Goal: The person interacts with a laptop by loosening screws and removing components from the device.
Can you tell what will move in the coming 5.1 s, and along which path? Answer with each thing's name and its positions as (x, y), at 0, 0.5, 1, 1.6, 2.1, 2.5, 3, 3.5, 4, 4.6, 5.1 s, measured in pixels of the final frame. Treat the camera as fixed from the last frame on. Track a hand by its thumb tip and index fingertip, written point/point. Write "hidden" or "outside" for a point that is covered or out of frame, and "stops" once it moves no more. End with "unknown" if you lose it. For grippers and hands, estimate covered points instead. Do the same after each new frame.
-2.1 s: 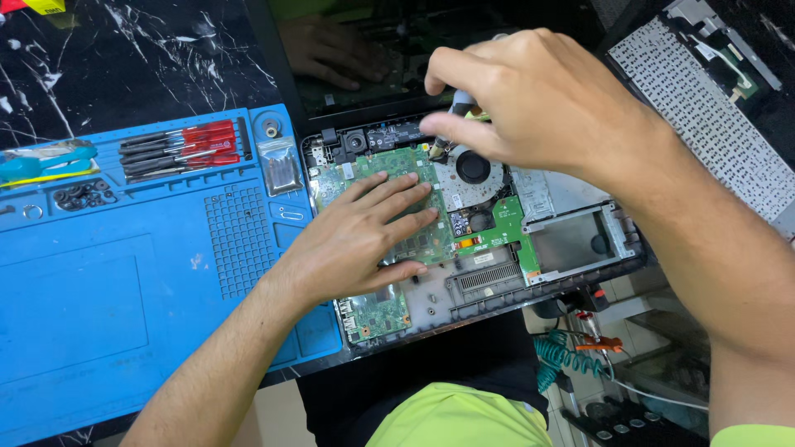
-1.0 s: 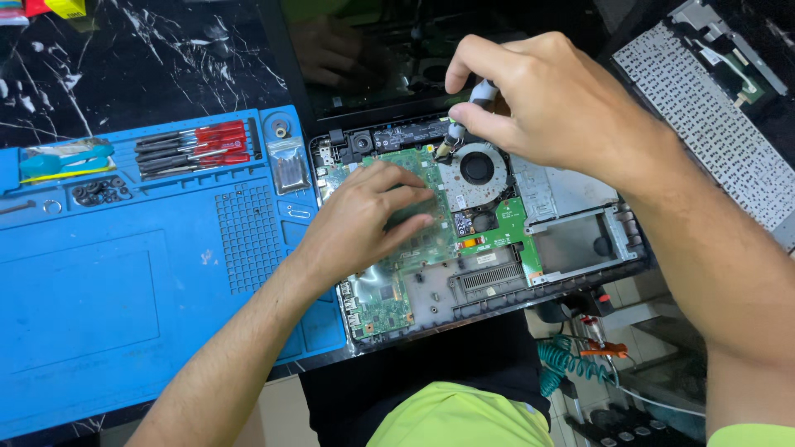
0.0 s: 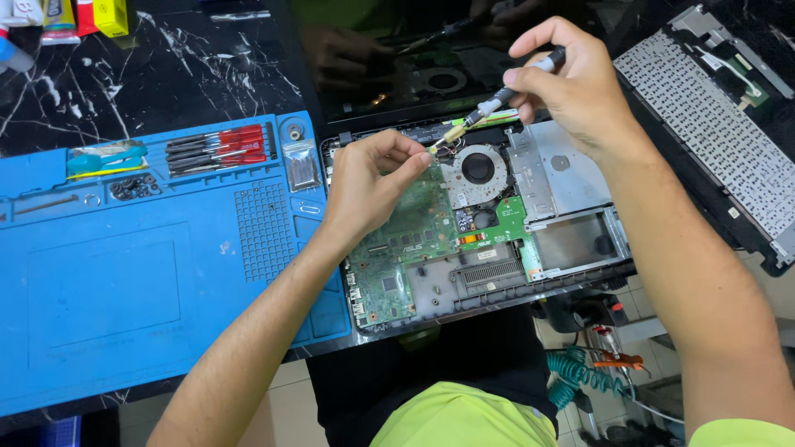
black and grey precision screwdriver: (499, 99) (483, 112) (480, 97) (496, 99) (542, 87) (590, 92) (604, 97) (605, 116) (586, 160) (583, 163) (579, 198)
left hand: (429, 156)/(424, 164) (251, 185)/(248, 187) (268, 217)/(266, 216) (268, 190)/(268, 187) (261, 198)/(277, 182) (259, 203)/(269, 184) (296, 165)/(292, 172) (436, 217)/(442, 157) (420, 220)/(424, 162) (421, 221)/(423, 166) (421, 222)/(423, 169)
right hand: (507, 75)/(515, 54) (490, 92)/(500, 74) (490, 77)/(505, 59) (508, 79)/(521, 64) (563, 67)/(574, 47) (614, 60)/(615, 57) (621, 78)/(621, 72) (617, 86)/(609, 82) (586, 157)/(595, 135) (582, 161)/(592, 138) (548, 220)/(575, 182)

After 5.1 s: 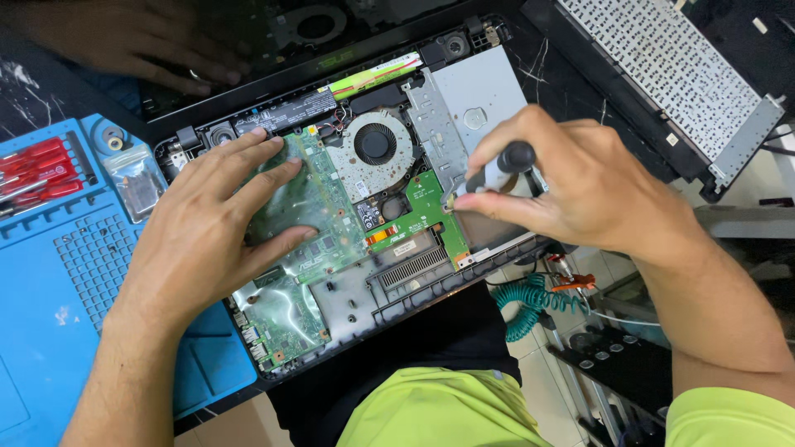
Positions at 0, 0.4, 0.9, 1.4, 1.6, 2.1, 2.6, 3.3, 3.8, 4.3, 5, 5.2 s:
black and grey precision screwdriver: (492, 175) (493, 188) (481, 205) (496, 187) (490, 194) (487, 196) (489, 182) (487, 186) (488, 184) (496, 179) (531, 132) (515, 131)
left hand: (312, 231)/(297, 164) (309, 234)/(294, 166) (310, 234)/(294, 167) (312, 234)/(296, 168) (311, 235)/(297, 167) (312, 235)/(297, 167) (311, 234)/(297, 166) (312, 233)/(298, 166) (312, 233)/(300, 166) (341, 229)/(330, 202) (414, 224)/(410, 216) (404, 208)/(401, 213)
right hand: (461, 207)/(484, 156) (469, 213)/(510, 167) (509, 222)/(515, 200) (464, 203)/(522, 165) (501, 202)/(467, 173) (475, 202)/(473, 178) (465, 185)/(510, 176) (501, 200)/(472, 178) (502, 194)/(483, 168) (492, 185)/(501, 166) (535, 113)/(569, 65) (515, 116)/(549, 72)

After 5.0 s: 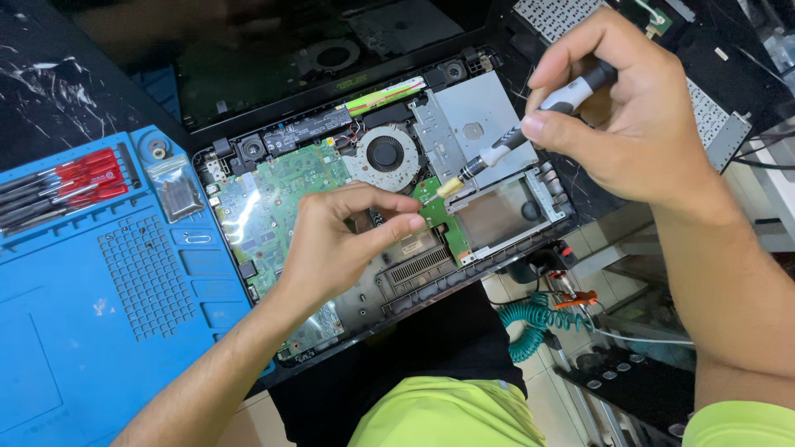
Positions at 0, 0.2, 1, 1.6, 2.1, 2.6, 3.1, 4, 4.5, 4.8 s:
black and grey precision screwdriver: (518, 135) (505, 135) (472, 127) (513, 106) (495, 134) (492, 131) (498, 131) (481, 143) (470, 145) (455, 153)
left hand: (420, 219)/(416, 213) (411, 205)/(408, 210) (365, 202)/(361, 215) (137, 243)/(125, 259) (121, 241)/(112, 257) (125, 245)/(115, 261) (148, 263)/(141, 270) (166, 285)/(162, 273) (163, 285)/(164, 282) (165, 282)/(165, 282)
right hand: (521, 120)/(547, 80) (504, 122)/(531, 87) (495, 98)/(489, 71) (530, 83)/(531, 57) (506, 113)/(531, 62) (500, 105)/(529, 60) (507, 104)/(535, 56) (474, 136)/(500, 103) (457, 140)/(485, 122) (446, 158)/(468, 140)

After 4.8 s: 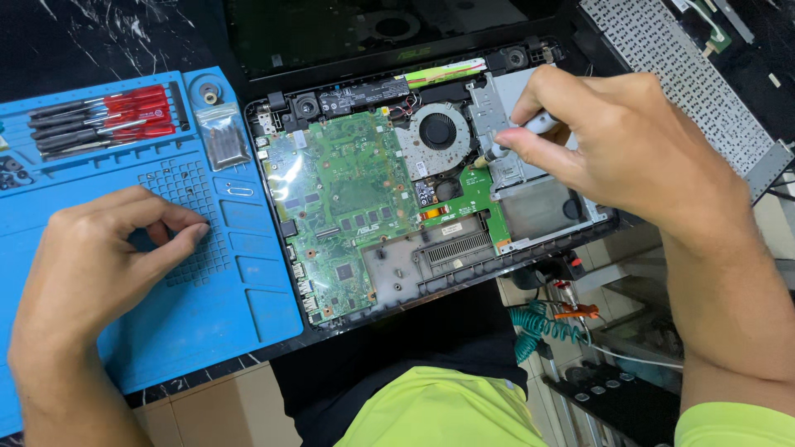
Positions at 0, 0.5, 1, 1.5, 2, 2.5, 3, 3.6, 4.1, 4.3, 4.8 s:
black and grey precision screwdriver: (519, 137) (513, 125) (513, 132) (514, 121) (513, 124) (515, 125) (519, 123) (514, 124) stops
left hand: (197, 232)/(197, 232) (177, 185)/(167, 215) (378, 163)/(359, 169) (358, 175)/(337, 173) (360, 179)/(343, 174) (357, 174)/(337, 174) (349, 168)/(325, 170) (351, 172)/(323, 174) stops
right hand: (508, 140)/(536, 123) (483, 129)/(540, 109) (510, 151)/(486, 113) (489, 126)/(526, 110) (508, 138)/(496, 102) (517, 134)/(494, 108) (496, 131)/(500, 100) (497, 135)/(502, 109) (505, 119)/(525, 109) (516, 135)/(516, 110) (518, 135)/(509, 104)

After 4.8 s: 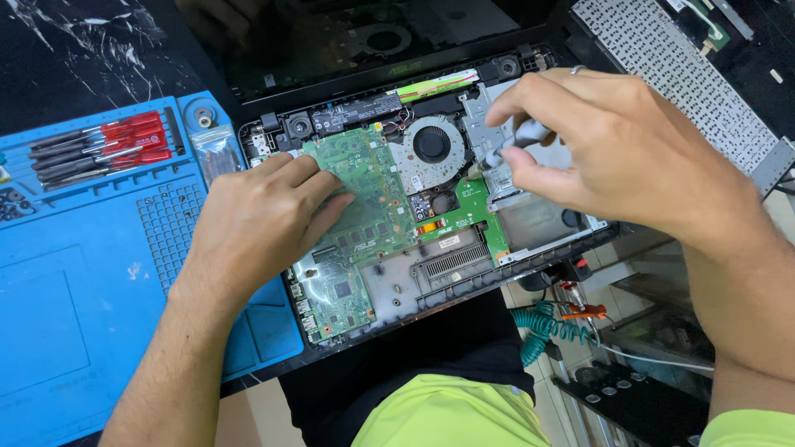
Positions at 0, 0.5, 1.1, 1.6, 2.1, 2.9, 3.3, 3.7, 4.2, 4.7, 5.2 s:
black and grey precision screwdriver: (509, 145) (544, 115) (554, 114) (540, 117) (538, 117) (513, 102) (506, 116) (499, 116) (515, 113) (520, 108) (532, 106)
left hand: (349, 194)/(321, 195) (379, 212)/(377, 200) (460, 178)/(453, 183) (465, 167)/(459, 174) (467, 179)/(451, 182) (465, 179)/(449, 178) (467, 177)/(454, 181) (476, 178)/(460, 176) (387, 150)/(384, 153) (159, 217)/(155, 224) (190, 241)/(187, 241)
right hand: (514, 153)/(503, 123) (535, 80)/(553, 66) (555, 83)/(568, 73) (543, 94)/(553, 79) (523, 106)/(531, 99) (506, 109)/(516, 78) (505, 133)/(493, 93) (500, 125)/(478, 94) (522, 116)/(495, 93) (494, 89)/(529, 76) (518, 74)/(530, 76)

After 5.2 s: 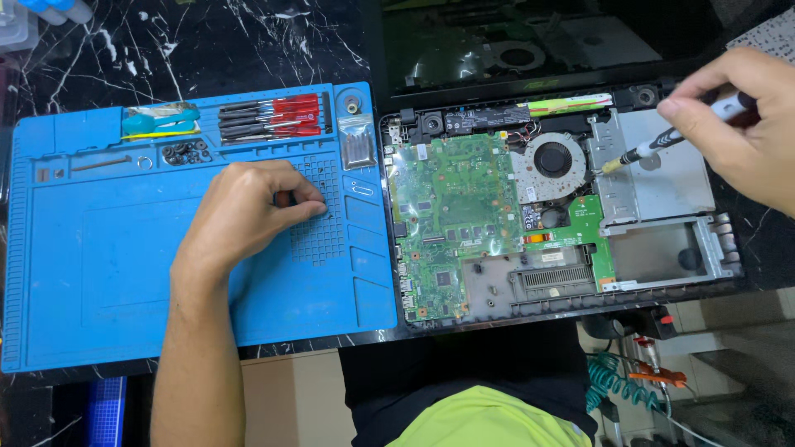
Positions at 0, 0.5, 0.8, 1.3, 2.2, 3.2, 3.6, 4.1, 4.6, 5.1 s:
black and grey precision screwdriver: (671, 137) (666, 145) (671, 144) (666, 146) (678, 132) (701, 140) (733, 132) (714, 122) (562, 118) (583, 108)
left hand: (321, 208)/(318, 207) (324, 205)/(321, 201) (301, 176)/(299, 176) (296, 172)/(291, 175) (567, 185)/(566, 179) (583, 175)/(576, 176) (583, 170)/(570, 169) (481, 133)/(469, 140) (321, 167)/(312, 175) (332, 191)/(325, 193)
right hand: (663, 103)/(676, 107) (661, 109)/(676, 115) (681, 140)/(665, 103) (634, 145)/(688, 118) (643, 132)/(692, 115) (702, 128)/(711, 110) (737, 108)/(759, 98) (729, 102)/(771, 72) (577, 95)/(598, 69) (619, 84)/(626, 53)

